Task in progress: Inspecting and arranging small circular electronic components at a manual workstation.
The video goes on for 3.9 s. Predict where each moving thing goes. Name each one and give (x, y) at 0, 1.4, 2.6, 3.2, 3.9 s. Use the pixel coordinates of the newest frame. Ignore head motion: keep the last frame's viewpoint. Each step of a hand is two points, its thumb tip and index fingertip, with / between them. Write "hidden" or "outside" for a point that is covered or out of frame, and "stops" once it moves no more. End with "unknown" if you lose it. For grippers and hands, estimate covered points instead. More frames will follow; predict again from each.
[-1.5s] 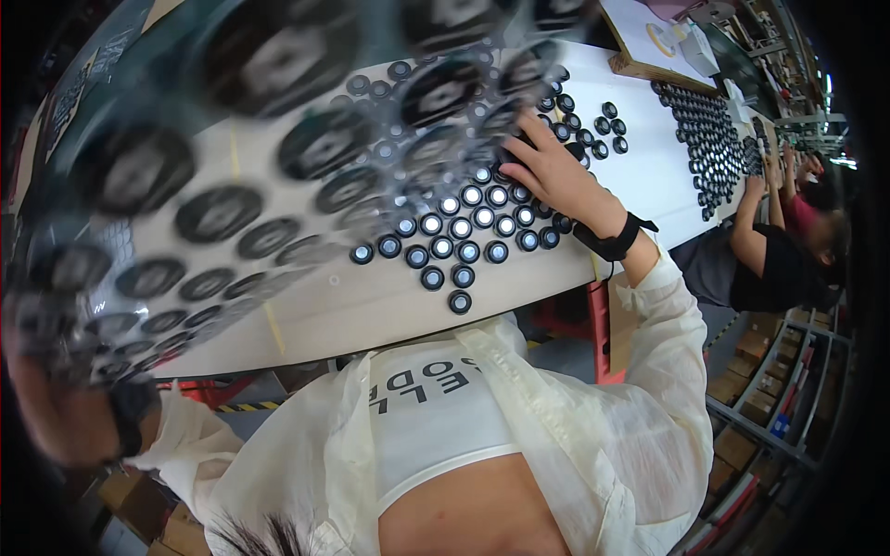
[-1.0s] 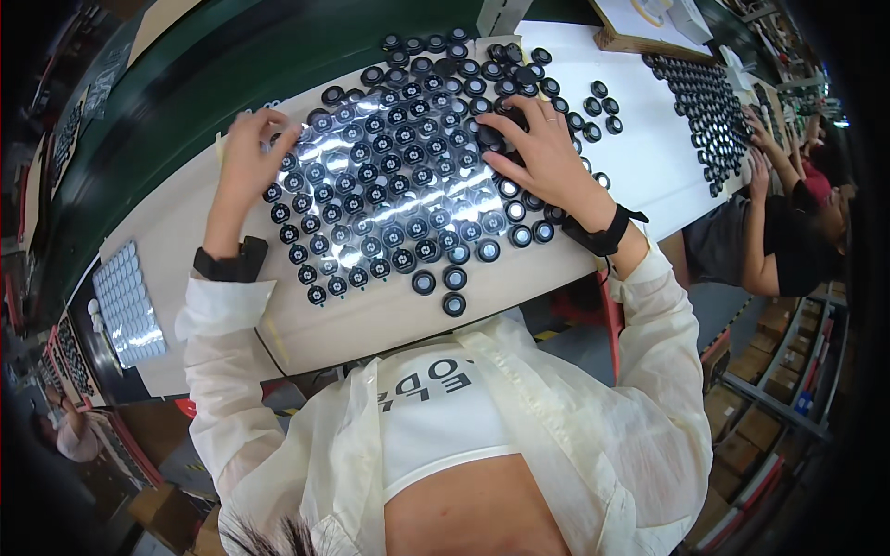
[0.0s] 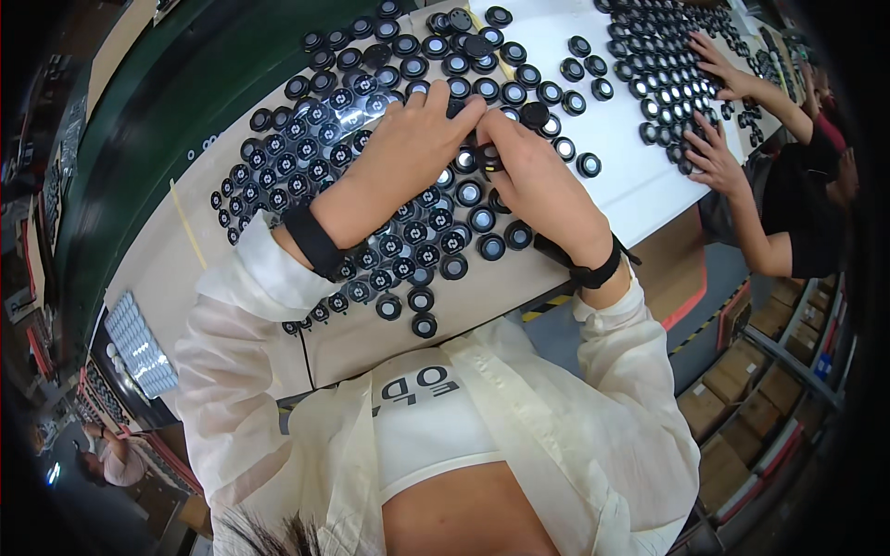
clear sheet of round black logo stickers: (331, 188) (331, 188) (331, 188) (331, 188) (401, 113)
handful of black round components: (470, 122) (282, 117) (192, 274) (202, 260) (195, 276)
pile of black round components: (438, 181) (438, 181) (438, 181) (438, 181) (384, 168)
left hand: (446, 137)/(468, 100) (309, 117)/(326, 91) (214, 281)/(197, 250) (218, 264)/(200, 228) (359, 267)/(356, 214)
right hand: (490, 169)/(486, 140) (552, 101)/(529, 90) (442, 254)/(387, 133) (451, 257)/(406, 244) (489, 229)/(454, 206)

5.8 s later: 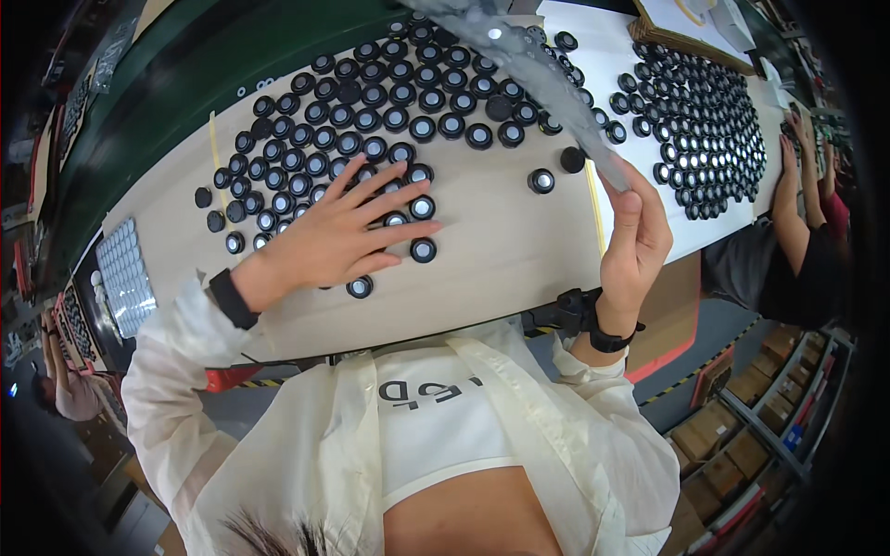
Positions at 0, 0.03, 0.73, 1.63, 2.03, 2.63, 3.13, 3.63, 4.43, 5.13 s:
clear sheet of round black logo stickers: (528, 67) (528, 60) (546, 30) (556, 44) (552, 56) (361, 129) (306, 107) (263, 107) (248, 115) (237, 120)
pile of black round components: (348, 153) (346, 150) (382, 128) (384, 135) (373, 151) (377, 182) stops
batch of black round components: (661, 118) (661, 118) (661, 118) (661, 118) (661, 118) (661, 118) (645, 146) (496, 194) (472, 212) (472, 212)
small cluster of black round components: hidden hidden hidden hidden hidden hidden hidden hidden (659, 124) (654, 105)
left hand: (395, 256)/(430, 226) (394, 235)/(429, 202) (377, 4)/(376, 1) (433, 43)/(451, 7) (439, 106)/(470, 65) (324, 209)/(362, 160) (299, 217)/(301, 146) (266, 195)/(312, 172) (227, 221)/(261, 202) (223, 228)/(228, 173)
right hand: (625, 190)/(608, 156) (631, 190)/(614, 156) (634, 205)/(617, 172) (630, 191)/(610, 160) (635, 208)/(616, 170) (492, 254)/(473, 204) (616, 163)/(633, 113) (474, 226)/(492, 139) (603, 239)/(640, 166) (630, 123)/(647, 85)

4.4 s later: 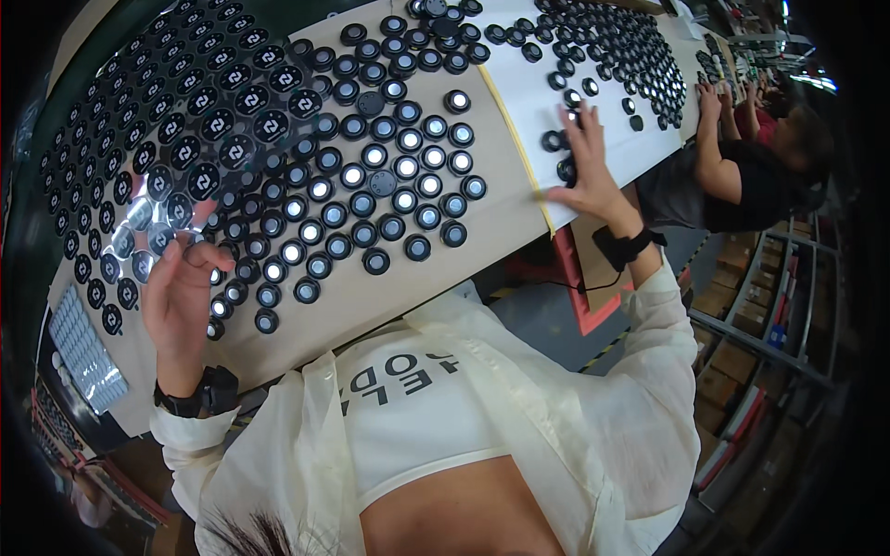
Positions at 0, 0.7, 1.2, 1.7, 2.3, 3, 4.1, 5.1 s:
clear sheet of round black logo stickers: (167, 139) (157, 147) (128, 177) (212, 173) (263, 184) (259, 205) stops
small cluster of black round components: (573, 69) (565, 53) (529, 49) (479, 91) (439, 75) stops
black round component: hidden hidden hidden hidden hidden hidden (259, 71) (249, 141)
round black logo sticker: hidden hidden hidden hidden hidden (259, 114) (298, 79) (267, 138)
left hand: (166, 254)/(195, 225) (163, 263)/(156, 205) (132, 301)/(125, 242) (226, 286)/(235, 228) (235, 232)/(235, 197) (268, 169)/(250, 116) (259, 77)/(261, 52) (252, 167)/(244, 117)
right hand: (539, 189)/(561, 112) (543, 75)/(555, 37) (529, 59)/(535, 21) (467, 107)/(483, 48) (388, 230)/(341, 160) (272, 113)/(255, 98) (304, 75)/(301, 62) (274, 134)/(272, 114)

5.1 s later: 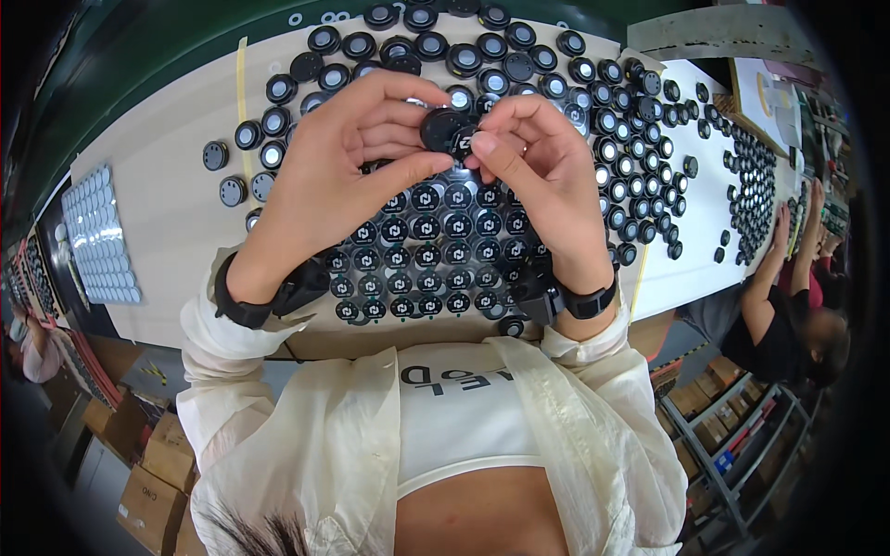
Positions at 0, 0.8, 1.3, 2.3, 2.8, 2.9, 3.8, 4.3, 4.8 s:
black round component: (442, 131) (450, 154) (453, 156) (447, 156) (442, 126) hidden hidden hidden hidden
round black logo sticker: (467, 142) (477, 156) (462, 159) (451, 157) hidden hidden hidden hidden hidden
black round component: hidden hidden hidden hidden hidden hidden (440, 54) (454, 98) (467, 145)
round black logo sticker: hidden hidden hidden hidden hidden hidden (491, 106) (487, 119) (544, 137)
left hand: (433, 164)/(446, 96) (432, 185)/(439, 119) (428, 187)/(440, 125) (433, 184)/(444, 126) (409, 124)/(425, 84) (341, 3)/outside (419, 61)/(446, 27) (433, 158)/(454, 125) (443, 163)/(465, 115)
right hand: (481, 145)/(484, 116) (498, 159)/(502, 141) (477, 161)/(480, 150) (464, 161)/(468, 153) (462, 148)/(470, 144) (467, 143)/(475, 135) (499, 124)/(500, 99) (491, 112)/(498, 100) (554, 145)/(563, 129)

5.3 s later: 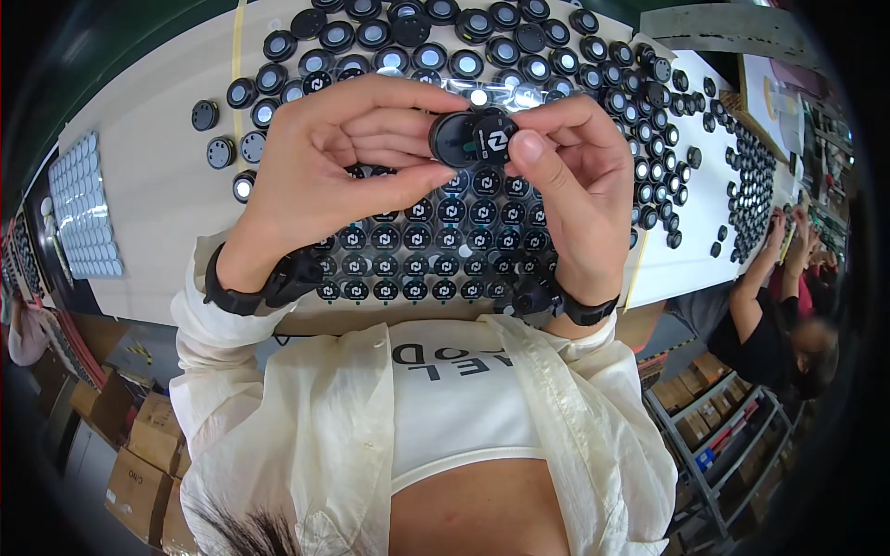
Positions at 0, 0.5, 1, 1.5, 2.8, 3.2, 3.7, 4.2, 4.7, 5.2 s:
black round component: (453, 139) (466, 133) (465, 124) (456, 118) hidden hidden hidden hidden hidden hidden
round black logo sticker: (495, 139) (478, 136) (471, 125) (460, 121) hidden hidden hidden hidden hidden hidden
black round component: hidden hidden hidden hidden (414, 34) (386, 61) (380, 97) (364, 103) (398, 112) (403, 103)
round black logo sticker: hidden hidden hidden hidden (426, 81) (419, 83) (419, 102) (473, 137) (433, 125) (423, 119)
left hand: (435, 183)/(449, 99) (441, 168)/(459, 91) (444, 158)/(453, 90) (447, 147)/(451, 90) (407, 44)/(419, 18) (346, 99)/(401, 64) (354, 122)/(407, 75) (358, 113)/(380, 65) (397, 150)/(397, 68) (387, 140)/(397, 70)
right hand: (511, 149)/(513, 118) (493, 144)/(498, 122) (480, 131)/(491, 112) (473, 129)/(481, 112) (444, 89)/(449, 64) (434, 81)/(441, 67) (429, 96)/(436, 82) (477, 160)/(491, 135) (447, 133)/(453, 103) (436, 123)/(449, 104)

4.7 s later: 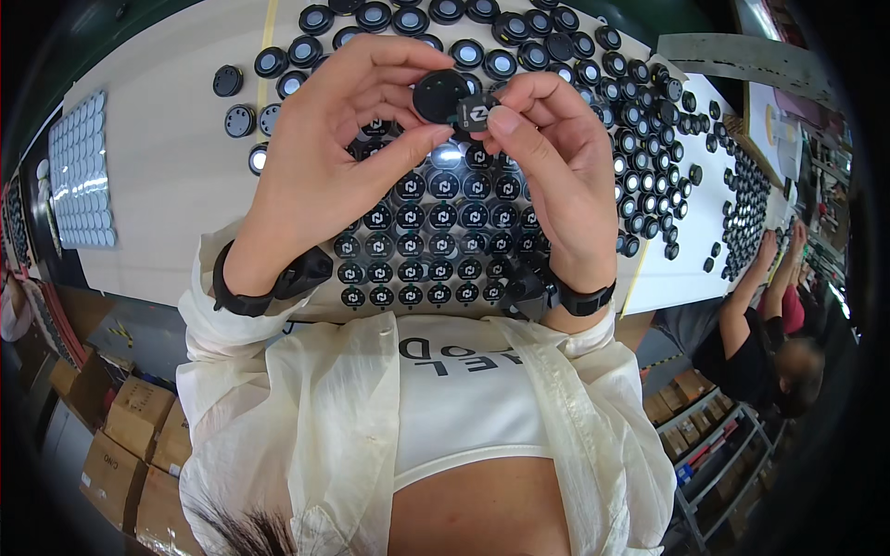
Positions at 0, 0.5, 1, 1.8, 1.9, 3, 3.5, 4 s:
black round component: (441, 97) (444, 91) (426, 86) (454, 115) (455, 116) (437, 107) hidden hidden
left hand: (436, 134)/(445, 56) (424, 124)/(440, 58) (419, 122)/(435, 54) (426, 142)/(447, 81) (426, 142)/(447, 81) (424, 120)/(443, 81) outside (507, 54)/(521, 22)
right hand: (489, 123)/(496, 96) (474, 114)/(488, 98) (496, 127)/(510, 100) (481, 122)/(477, 93) (481, 121)/(477, 94) (465, 116)/(467, 104) (539, 108)/(535, 89) (494, 129)/(500, 97)

